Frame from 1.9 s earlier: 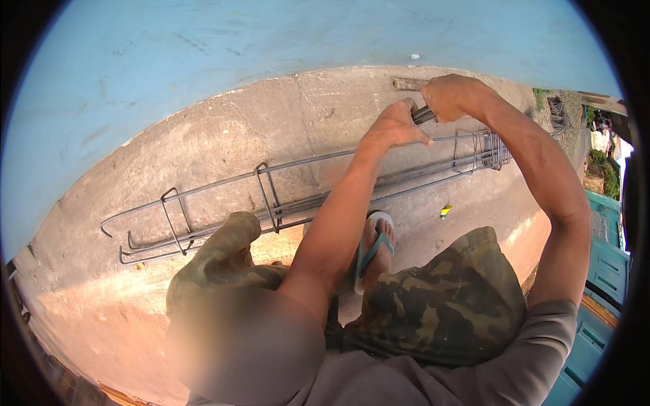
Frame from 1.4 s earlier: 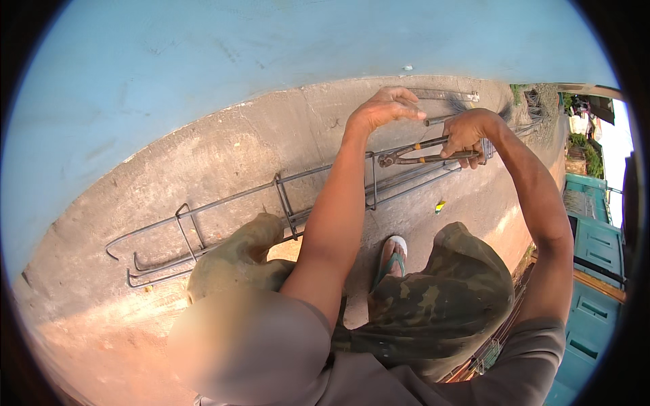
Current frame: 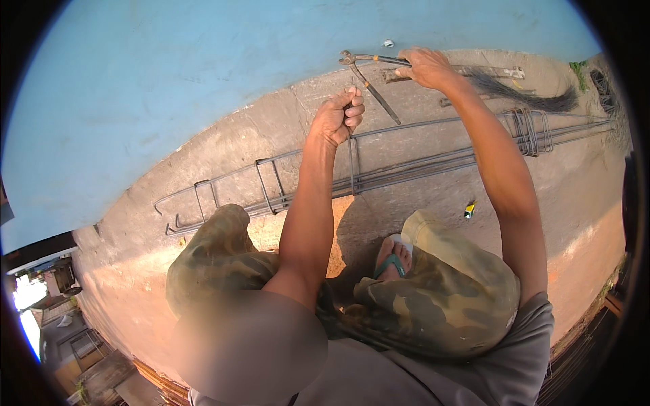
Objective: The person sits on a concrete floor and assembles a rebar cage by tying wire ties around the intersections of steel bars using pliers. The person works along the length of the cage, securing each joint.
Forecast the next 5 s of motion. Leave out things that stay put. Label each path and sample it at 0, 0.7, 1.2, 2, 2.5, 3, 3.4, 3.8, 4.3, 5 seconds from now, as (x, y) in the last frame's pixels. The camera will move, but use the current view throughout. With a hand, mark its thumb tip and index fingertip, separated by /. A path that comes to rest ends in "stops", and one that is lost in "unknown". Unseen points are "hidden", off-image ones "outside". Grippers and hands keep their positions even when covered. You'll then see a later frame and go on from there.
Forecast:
thin tie wire strand: (354, 85) (390, 141) (380, 168) (367, 206) (370, 207) (365, 193) (368, 192) (368, 194) (368, 197) (366, 192)
left hand: (350, 88)/(353, 94) (379, 129)/(377, 116) (355, 145)/(356, 138) (354, 194)/(353, 182) (363, 194)/(357, 197) (362, 192)/(361, 169) (363, 195)/(368, 186) (362, 194)/(367, 187) (360, 202)/(362, 194) (359, 193)/(355, 187)
right hand: (394, 70)/(404, 61) (393, 157)/(388, 160) (360, 192)/(362, 188) (379, 197)/(379, 191) (384, 215)/(378, 209) (374, 186)/(371, 183) (371, 193)/(370, 196) (368, 197)/(367, 195) (371, 198)/(369, 196) (369, 193)/(374, 199)

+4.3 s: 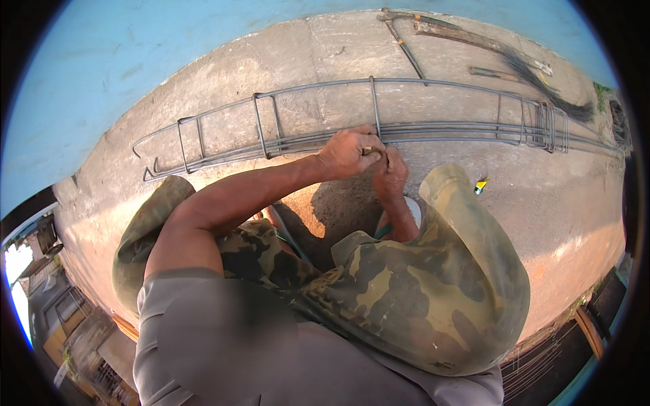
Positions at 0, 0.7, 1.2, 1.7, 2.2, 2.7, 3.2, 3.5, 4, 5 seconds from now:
long-handled steel pliers: (404, 32) (404, 32) (404, 32) (404, 32) (404, 32) (404, 32) (404, 32) (405, 33) (515, 34) (416, 143)
thin tie wire strand: (382, 151) (380, 145) (379, 144) (383, 150) (381, 149) (386, 142) (390, 146) (384, 147) (386, 146) (387, 138)
left hand: (374, 155)/(377, 147) (371, 145)/(368, 137) (373, 134)/(370, 123) (366, 159)/(383, 139) (381, 144)/(377, 147) (381, 144)/(377, 148) (384, 145)/(378, 150) (384, 145)/(378, 150) (384, 146)/(380, 149) (393, 129)/(382, 138)
right hand: (383, 153)/(381, 150) (383, 146)/(387, 154) (382, 145)/(387, 155) (379, 154)/(385, 157) (385, 155)/(383, 163) (393, 138)/(395, 138) (396, 143)/(403, 146) (411, 58)/(422, 49) (519, 69)/(525, 89) (437, 156)/(431, 132)

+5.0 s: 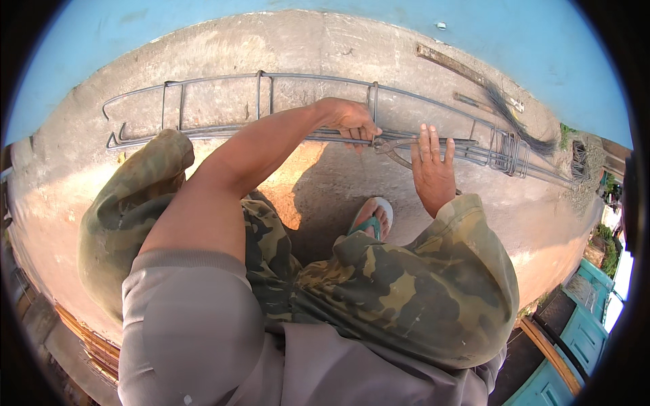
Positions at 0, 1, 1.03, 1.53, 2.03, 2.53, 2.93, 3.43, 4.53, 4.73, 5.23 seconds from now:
long-handled steel pliers: (404, 149) (389, 166) (389, 167) (383, 174) (389, 179) (375, 169) (365, 164) (353, 153) (429, 201) stops
left hand: (383, 134)/(367, 140) (382, 137)/(371, 143) (382, 136)/(371, 142) (372, 143)/(377, 136) (398, 194)/(403, 189) (387, 213)/(400, 209) (368, 216)/(393, 208) (358, 210)/(361, 205) (398, 98)/(405, 73) (397, 99)/(406, 74) (401, 103)/(409, 77)
right hand: (419, 164)/(417, 142) (393, 186)/(399, 182) (392, 185)/(399, 181) (382, 190)/(386, 193) (398, 217)/(401, 218) (388, 228)/(389, 229) (391, 235)/(389, 235) (383, 237)/(376, 238) (486, 106)/(486, 99) (485, 108)/(486, 100) (491, 116)/(489, 107)

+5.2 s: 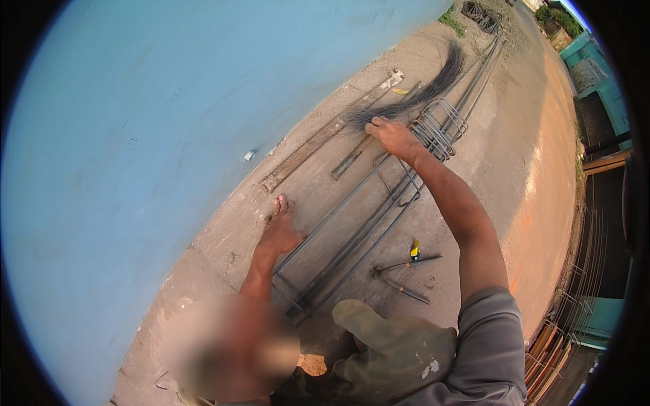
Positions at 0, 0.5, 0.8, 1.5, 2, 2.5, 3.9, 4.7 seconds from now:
thin tie wire strand: (364, 128) (263, 202) (241, 273) (175, 278) (177, 277) (200, 355) (361, 221) (357, 251)
rectangular steel stirrup: (396, 180) (396, 180) (396, 180) (396, 180) (396, 180) (396, 180) (345, 226) (348, 230)
left hand: (304, 235)/(289, 201) (304, 228)/(290, 201) (284, 230)/(275, 210) (151, 279)/(156, 259) (177, 271)/(201, 258) (65, 358)/(61, 345) (314, 212)/(305, 203) (325, 207)/(331, 208)
right hand: (379, 133)/(370, 127) (277, 216)/(272, 210) (214, 346)/(211, 339) (206, 286)/(210, 283) (154, 278)/(154, 266) (317, 337)/(310, 326) (353, 223)/(359, 222) (353, 254)/(372, 263)

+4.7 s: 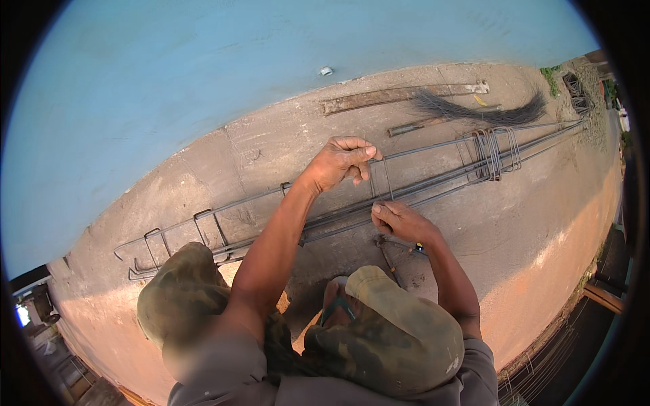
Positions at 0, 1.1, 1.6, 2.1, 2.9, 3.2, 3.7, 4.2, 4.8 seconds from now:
thin tie wire strand: (378, 207) (446, 195) (398, 216) (411, 214) (496, 249) (429, 178) (390, 160) (384, 163) (382, 166)
rectangular steel stirrup: (382, 183) (381, 198) (389, 188) (391, 186) (391, 185) (387, 185) (391, 187) (386, 174) hidden
left hand: (374, 149)/(378, 154) (435, 130)/(434, 143) (388, 156)/(378, 153) (392, 154)/(383, 158) (391, 152)/(384, 154) (389, 153)/(383, 155) (389, 152)/(383, 158) (385, 150)/(383, 154) (380, 168)/(376, 163)
right hand: (374, 207)/(384, 227) (450, 212)/(447, 215) (390, 218)/(394, 209) (408, 208)/(408, 196) (438, 181)/(433, 169) (434, 177)/(421, 174) (390, 164)/(384, 164) (386, 169)/(383, 165) (385, 170)/(381, 167)

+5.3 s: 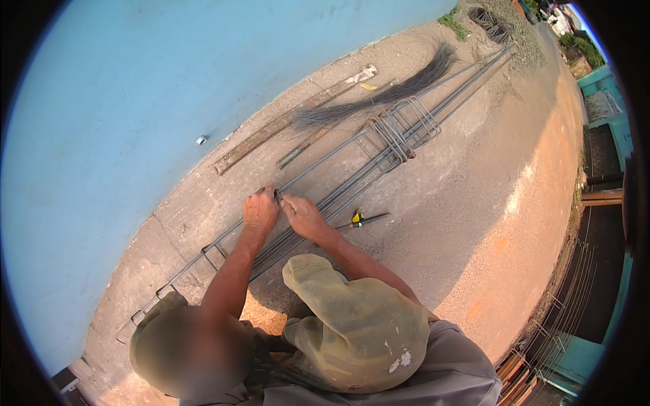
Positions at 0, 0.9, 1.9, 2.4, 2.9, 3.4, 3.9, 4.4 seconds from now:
long-handled steel pliers: (352, 223) (352, 223) (351, 245) (340, 182) (308, 149) (308, 146) (323, 145) (308, 138)
thin tie wire strand: (278, 197) (282, 174) (278, 127) (292, 149) (277, 65) hidden hidden hidden
left hand: (277, 198)/(271, 190) (289, 187)/(277, 176) (282, 170)/(287, 178) (284, 170)/(288, 177) (290, 167)/(291, 172) (321, 156)/(308, 148) (324, 148)/(317, 152) (313, 145)/(298, 139)
right hand: (285, 202)/(285, 202) (289, 160)/(290, 159) (365, 244)/(366, 230) (372, 190)/(352, 179) (324, 130)/(307, 132) (314, 147)/(305, 134) (328, 133)/(321, 126) (320, 125)/(311, 119)

